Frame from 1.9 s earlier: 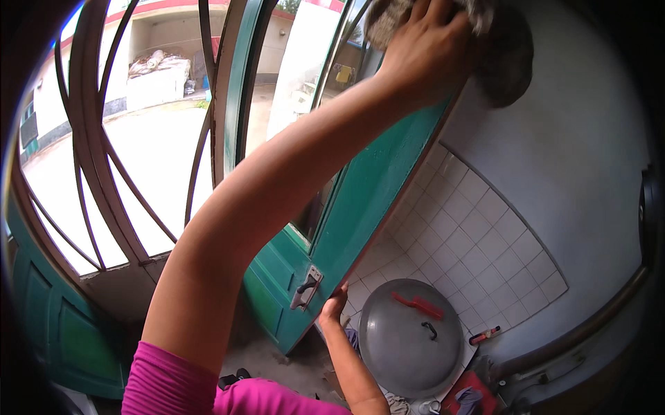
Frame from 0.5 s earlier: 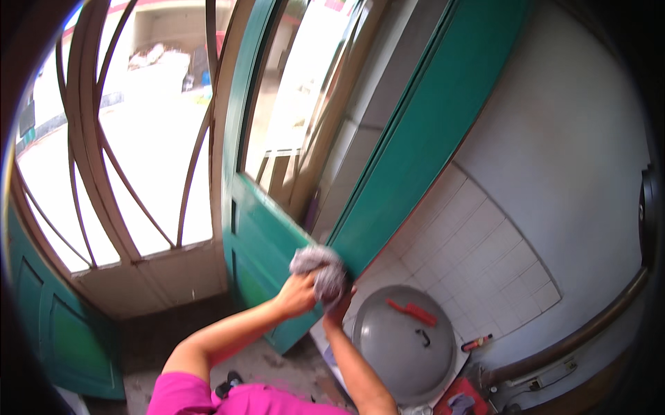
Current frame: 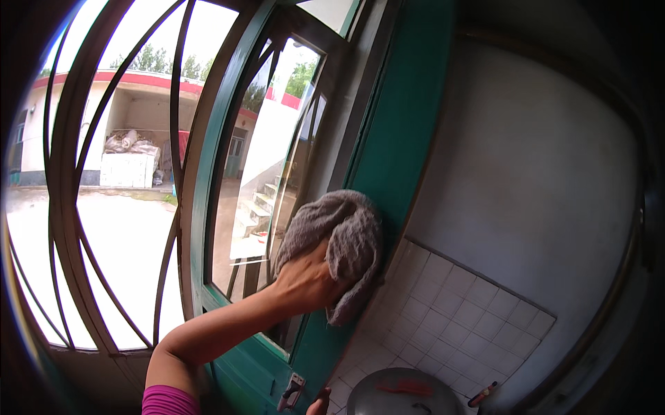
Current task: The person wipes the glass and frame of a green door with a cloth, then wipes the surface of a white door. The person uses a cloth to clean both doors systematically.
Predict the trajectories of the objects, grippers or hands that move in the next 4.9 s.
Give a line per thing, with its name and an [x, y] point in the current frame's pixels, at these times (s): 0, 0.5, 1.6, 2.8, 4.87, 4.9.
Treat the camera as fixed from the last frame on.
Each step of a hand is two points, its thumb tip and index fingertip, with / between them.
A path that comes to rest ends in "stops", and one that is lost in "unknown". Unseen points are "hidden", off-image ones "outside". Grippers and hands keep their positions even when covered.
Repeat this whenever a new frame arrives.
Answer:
grey cleaning cloth: [338, 233] hidden [293, 361] outside outside outside
green and white door with glass pane: [265, 259] [318, 244] [258, 290] [193, 355] [132, 332] [132, 334]
left hand: [354, 272]/[364, 236] outside [296, 382]/[308, 372] outside outside/[91, 393] outside/[91, 394]
right hand: [318, 383]/[305, 381] [322, 354]/[308, 354] [330, 372]/[309, 373] outside outside outside

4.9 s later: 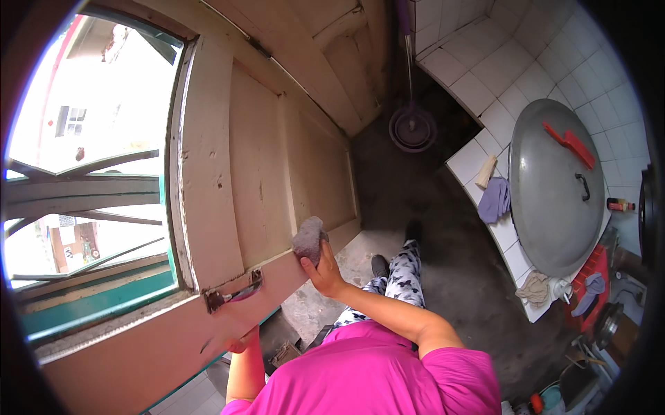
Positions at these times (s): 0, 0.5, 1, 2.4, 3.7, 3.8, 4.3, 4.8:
grey cleaning cloth: [309, 239] [305, 111] [294, 97] [215, 90] hidden hidden [156, 343] [45, 320]
green and white door with glass pane: [197, 171] [195, 184] [199, 196] [214, 176] [196, 173] [196, 184] [188, 148] [189, 157]
left hand: [221, 345]/[202, 303] [225, 363]/[203, 326] [236, 373]/[212, 338] [211, 310]/[218, 267] [193, 282]/[203, 237] [185, 285]/[204, 235] [195, 277]/[206, 235] [208, 279]/[209, 239]
right hand: [303, 255]/[314, 230] [299, 108]/[304, 116] [296, 96]/[293, 91] [209, 127]/[223, 100] unknown

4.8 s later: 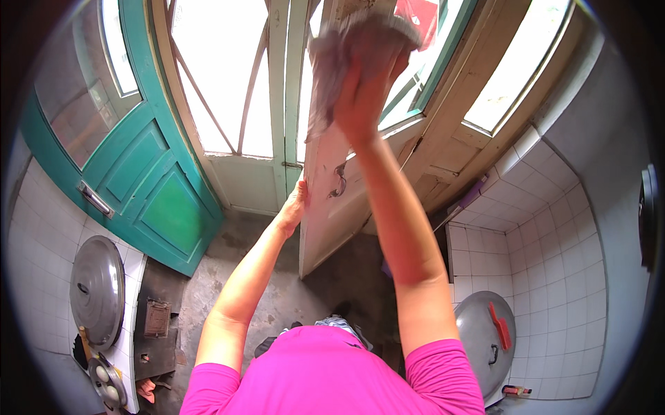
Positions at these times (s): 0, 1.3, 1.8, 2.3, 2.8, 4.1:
grey cleaning cloth: [359, 47] [336, 214] outside [342, 202] [377, 95] [323, 244]
green and white door with glass pane: [387, 140] [377, 155] [377, 159] [384, 145] [395, 157] [376, 159]
left hand: [303, 180]/[311, 170] [300, 186]/[316, 183] [310, 195]/[323, 183] [294, 184]/[319, 179] [292, 190]/[320, 181] [308, 187]/[314, 173]
right hand: [349, 62]/[377, 38] [337, 218]/[343, 200] unknown

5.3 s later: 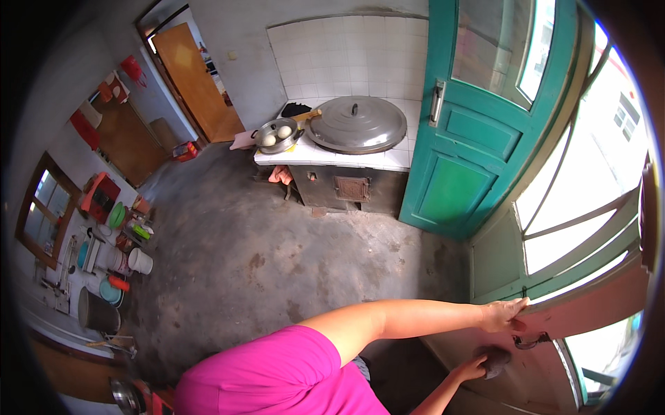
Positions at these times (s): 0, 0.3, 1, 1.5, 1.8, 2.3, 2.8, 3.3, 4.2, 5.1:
grey cleaning cloth: [497, 361] [500, 360] [509, 356] [515, 353] hidden hidden hidden hidden [532, 402] [557, 404]
green and white door with glass pane: [556, 368] [551, 349] [505, 337] [517, 327] [499, 328] [502, 320] [504, 325] [508, 323] [529, 341] [545, 342]
left hand: [520, 331]/[526, 306] [507, 329]/[512, 310] [498, 328]/[504, 316] [504, 312]/[512, 308] [516, 308]/[525, 298] [521, 299]/[528, 291] [522, 295]/[530, 294] [523, 294]/[524, 293] [509, 293]/[521, 289] [515, 287]/[523, 289]
right hand: [484, 354]/[487, 355] [502, 344]/[514, 345] [514, 316]/[524, 316] [505, 345]/[513, 343] [526, 320]/[536, 320] [522, 283]/[533, 286] [529, 285]/[538, 290] [524, 283]/[534, 286] [535, 392]/[541, 397] [562, 385]/[568, 389]

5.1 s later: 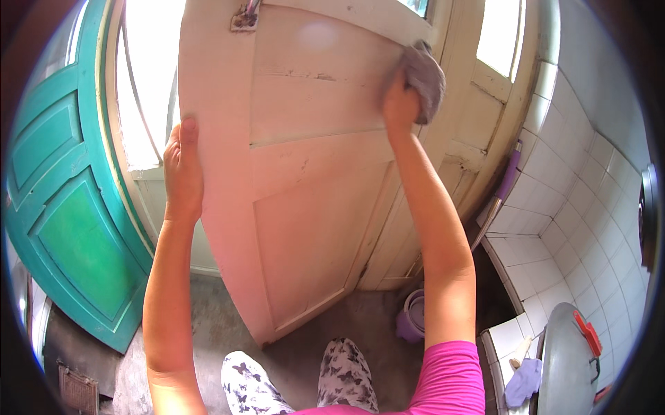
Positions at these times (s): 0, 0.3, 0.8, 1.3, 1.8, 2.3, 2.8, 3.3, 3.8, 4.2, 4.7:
grey cleaning cloth: [424, 80] [328, 7] [441, 56] [424, 103] [432, 115] [416, 103] [459, 78] [447, 90] [436, 81] [394, 185] [421, 153]
green and white door with glass pane: [322, 67] [314, 78] [320, 62] [315, 73] [321, 67] [321, 65] [324, 65] [318, 67] [316, 69] [319, 76] [312, 87]
left hand: [186, 116]/[206, 123] [176, 118]/[198, 123] [172, 119]/[189, 122] [162, 118]/[167, 121] [165, 116]/[183, 119] [165, 116]/[179, 120] [164, 120]/[184, 123] [165, 120]/[178, 124] [164, 118]/[170, 123] [166, 115]/[172, 119] [161, 116]/[171, 116]
right hand: [398, 72]/[403, 72] [292, 38]/[297, 27] [426, 64]/[429, 63] [410, 99]/[411, 90] [418, 100]/[425, 101] [396, 83]/[408, 81] [445, 68]/[437, 64] [428, 76]/[430, 77] [425, 71]/[426, 70] [390, 166]/[392, 168] [410, 144]/[414, 143]

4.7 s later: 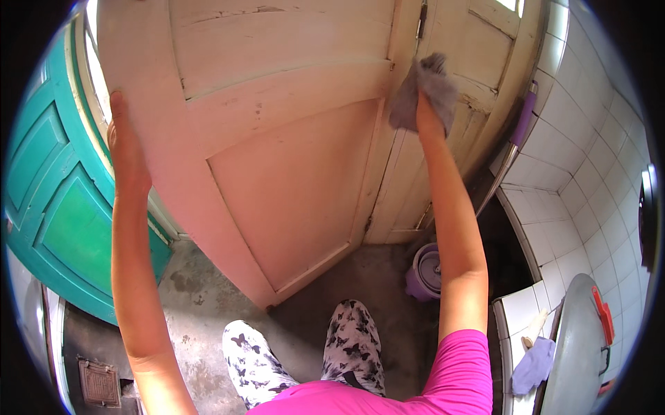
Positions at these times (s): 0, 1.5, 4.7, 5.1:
grey cleaning cloth: [428, 91] [413, 177] [367, 239] [425, 118]
green and white door with glass pane: [281, 26] [303, 58] [278, 130] [271, 114]
left hand: [118, 93]/[138, 89] [121, 87]/[140, 87] [114, 89]/[124, 81] [143, 176]/[154, 168]
right hand: [413, 81]/[420, 81] [399, 163]/[398, 157] [371, 229]/[377, 230] [411, 117]/[431, 109]

